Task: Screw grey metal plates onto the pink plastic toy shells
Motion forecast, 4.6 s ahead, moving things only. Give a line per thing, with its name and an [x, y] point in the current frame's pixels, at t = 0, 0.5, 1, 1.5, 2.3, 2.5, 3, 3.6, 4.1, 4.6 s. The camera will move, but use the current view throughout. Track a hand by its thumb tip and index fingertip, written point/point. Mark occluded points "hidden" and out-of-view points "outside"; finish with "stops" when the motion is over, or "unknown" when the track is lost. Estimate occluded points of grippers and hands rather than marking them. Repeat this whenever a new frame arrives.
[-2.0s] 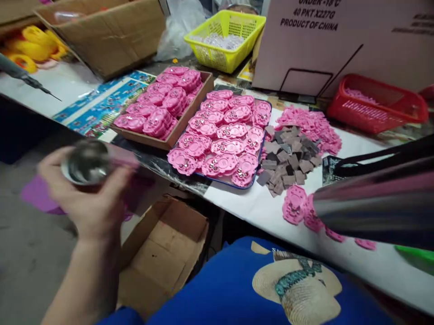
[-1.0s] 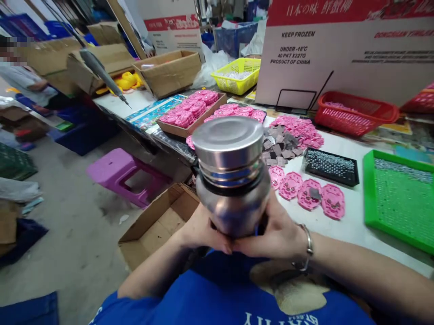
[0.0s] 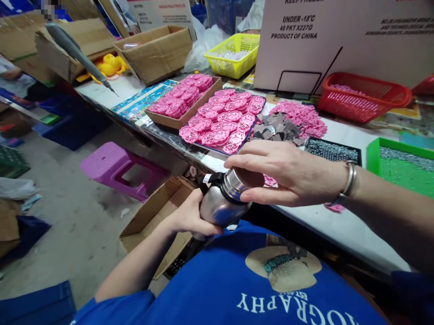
steel thermos bottle with black strap: [217, 206] [215, 196] [210, 189] [210, 184] [201, 176] stops
steel thermos stopper cap: [243, 181] [246, 166] [241, 160] [253, 142] [292, 148] [292, 149] [290, 151] [286, 152] [285, 152] [284, 147]
left hand: [224, 232]/[229, 193] [222, 214]/[221, 184] [216, 208]/[217, 179] [216, 202]/[216, 173] [210, 190]/[203, 167] [210, 190]/[203, 165] [206, 188]/[203, 162] [205, 188]/[204, 160] [204, 188]/[201, 160] [206, 186]/[201, 164]
right hand: [241, 197]/[226, 173] [240, 184]/[241, 166] [255, 162]/[237, 171] [247, 158]/[237, 145] [293, 165]/[287, 137] [294, 165]/[287, 139] [291, 166]/[283, 141] [287, 166]/[279, 142] [285, 166]/[277, 143] [281, 163]/[274, 138]

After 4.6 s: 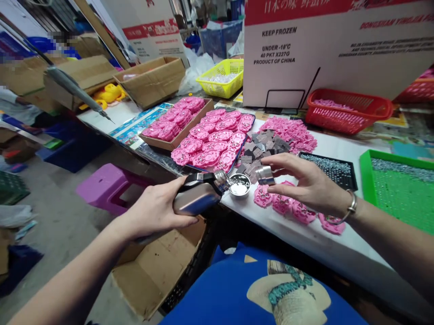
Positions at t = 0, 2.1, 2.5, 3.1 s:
steel thermos bottle with black strap: [183, 204] [117, 102] [124, 105] [124, 105]
steel thermos stopper cap: [265, 175] [91, 75] [104, 84] [104, 84]
left hand: [194, 214]/[190, 188] [135, 104]/[106, 108] unknown

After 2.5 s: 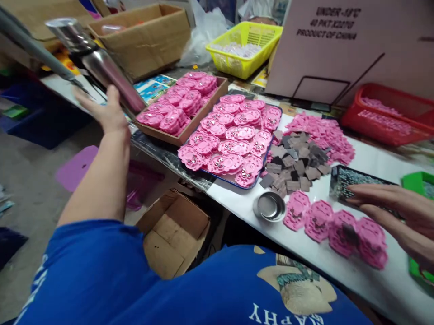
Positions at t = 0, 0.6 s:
right hand: [362, 213]/[349, 195] [414, 283]/[399, 269]

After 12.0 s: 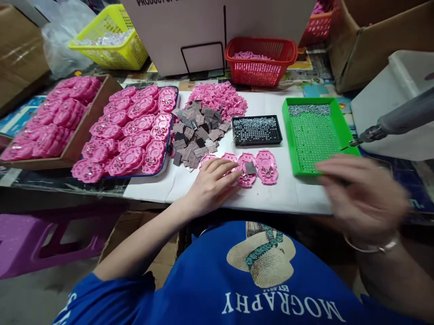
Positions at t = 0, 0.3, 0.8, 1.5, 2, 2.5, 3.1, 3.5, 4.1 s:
grey metal plate: [250, 168] [250, 169] [257, 170] [266, 172] stops
grey metal plate: hidden hidden hidden hidden hidden [212, 145] [245, 172] [246, 176] [247, 175]
left hand: [237, 186]/[244, 174] [243, 185]/[247, 177] [240, 178]/[244, 168] [184, 150]/[184, 147] [201, 156]/[197, 148] [198, 154]/[197, 145] [218, 165]/[219, 157] [197, 148]/[198, 146] [196, 149]/[196, 143]

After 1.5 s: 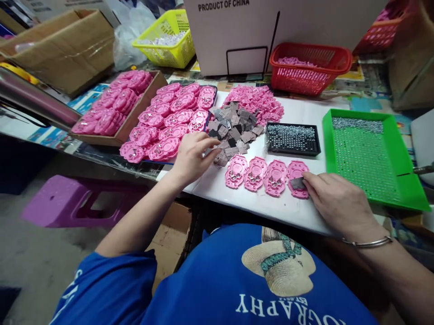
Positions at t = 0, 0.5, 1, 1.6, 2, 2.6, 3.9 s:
grey metal plate: hidden hidden [242, 146] [273, 179] [273, 183] [275, 183] hidden
grey metal plate: hidden hidden hidden [254, 151] [254, 151] [247, 149] [247, 173]
left hand: [220, 147]/[219, 145] [231, 155]/[228, 147] [230, 153]/[230, 145] [253, 168]/[254, 160] [231, 147]/[231, 145] [230, 148]/[230, 143] [253, 174]/[243, 169]
right hand: [307, 183]/[303, 177] [262, 153]/[260, 153] [241, 146]/[243, 143] [280, 175]/[272, 174] [278, 179]/[274, 179] [248, 151]/[253, 148] [250, 179]/[253, 175]

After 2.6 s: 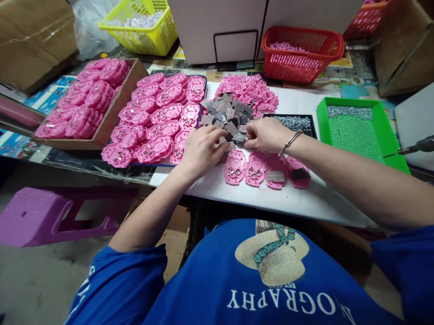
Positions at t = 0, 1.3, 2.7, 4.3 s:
grey metal plate: [299, 173] hidden hidden [313, 181]
grey metal plate: [245, 144] [251, 169] [255, 178] [262, 176]
grey metal plate: hidden hidden [225, 147] [246, 171]
grey electric screwdriver: [422, 146] [422, 146] [422, 146] outside
left hand: [228, 144]/[227, 138] [258, 170]/[245, 166] [228, 149]/[224, 145] [311, 185]/[309, 183]
right hand: [245, 145]/[251, 142] [253, 176]/[254, 171] [257, 177]/[258, 173] outside

